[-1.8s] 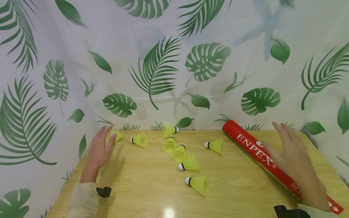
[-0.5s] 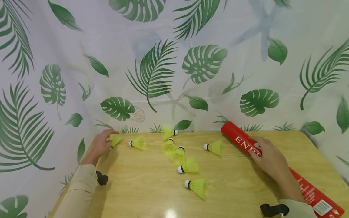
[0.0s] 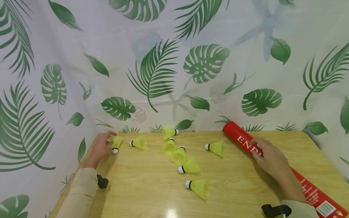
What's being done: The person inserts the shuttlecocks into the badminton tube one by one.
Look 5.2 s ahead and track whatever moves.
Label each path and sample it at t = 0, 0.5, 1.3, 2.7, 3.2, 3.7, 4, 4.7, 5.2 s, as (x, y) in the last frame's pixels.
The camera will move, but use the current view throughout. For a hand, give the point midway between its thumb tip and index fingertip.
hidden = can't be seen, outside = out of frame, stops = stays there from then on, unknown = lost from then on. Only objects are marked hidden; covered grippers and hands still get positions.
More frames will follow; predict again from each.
red shuttlecock tube: (267, 159) (267, 158) (270, 158) (271, 150) (267, 150) (264, 150) stops
yellow shuttlecock: (116, 144) (115, 146) (120, 145) (122, 139) (127, 140) (133, 138) (139, 135) (149, 128) (160, 122)
left hand: (125, 136) (123, 137) (125, 137) (125, 133) (130, 132) (135, 131) (141, 130) (148, 124) (159, 119)
right hand: (250, 145) (249, 143) (253, 140) (257, 135) (250, 134) (247, 135) (249, 136) (247, 139) (246, 139)

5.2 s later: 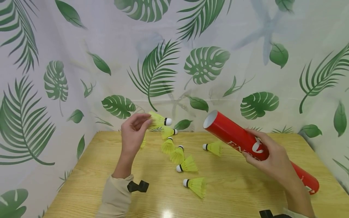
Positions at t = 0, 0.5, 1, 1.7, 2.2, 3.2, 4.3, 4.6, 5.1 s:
yellow shuttlecock: (160, 121) (175, 116) (193, 117) (205, 119) (209, 117) hidden hidden hidden hidden
left hand: (159, 118) (173, 113) (190, 113) (206, 118) (209, 121) (198, 127) (144, 136) (147, 140) (148, 140)

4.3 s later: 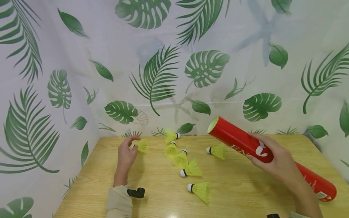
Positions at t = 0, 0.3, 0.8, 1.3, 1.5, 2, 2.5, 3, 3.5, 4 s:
yellow shuttlecock: (141, 145) (142, 147) (142, 150) (138, 153) (139, 156) (138, 154) (141, 149) (144, 139) (149, 134) (154, 132)
left hand: (147, 140) (150, 144) (151, 144) (148, 145) (147, 144) (144, 143) (145, 139) (145, 133) (148, 130) (154, 128)

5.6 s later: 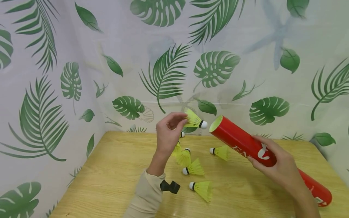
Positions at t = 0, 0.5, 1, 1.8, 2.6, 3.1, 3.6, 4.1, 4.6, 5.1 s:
yellow shuttlecock: (195, 120) (204, 122) (213, 122) (215, 122) (217, 122) hidden hidden hidden hidden hidden
left hand: (192, 117) (201, 119) (211, 121) (216, 125) (218, 127) (215, 128) (190, 131) (180, 135) (179, 139) (177, 140)

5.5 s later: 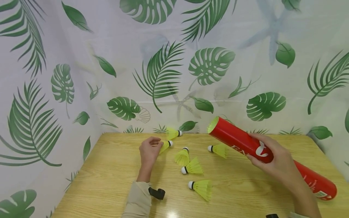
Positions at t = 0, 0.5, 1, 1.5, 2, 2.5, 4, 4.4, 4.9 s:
yellow shuttlecock: (165, 146) (167, 140) (169, 134) (175, 132) (182, 131) (190, 125) (209, 123) stops
left hand: (168, 139) (167, 134) (169, 129) (173, 127) (181, 126) (188, 122) (212, 125) stops

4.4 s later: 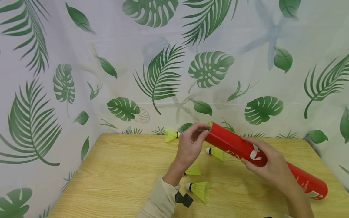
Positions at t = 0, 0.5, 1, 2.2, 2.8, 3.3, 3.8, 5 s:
yellow shuttlecock: hidden hidden hidden (172, 135) (173, 137) (169, 136) (167, 133) (177, 126)
left hand: (212, 128) (211, 129) (194, 128) (176, 133) (175, 136) (170, 134) (168, 130) (174, 124)

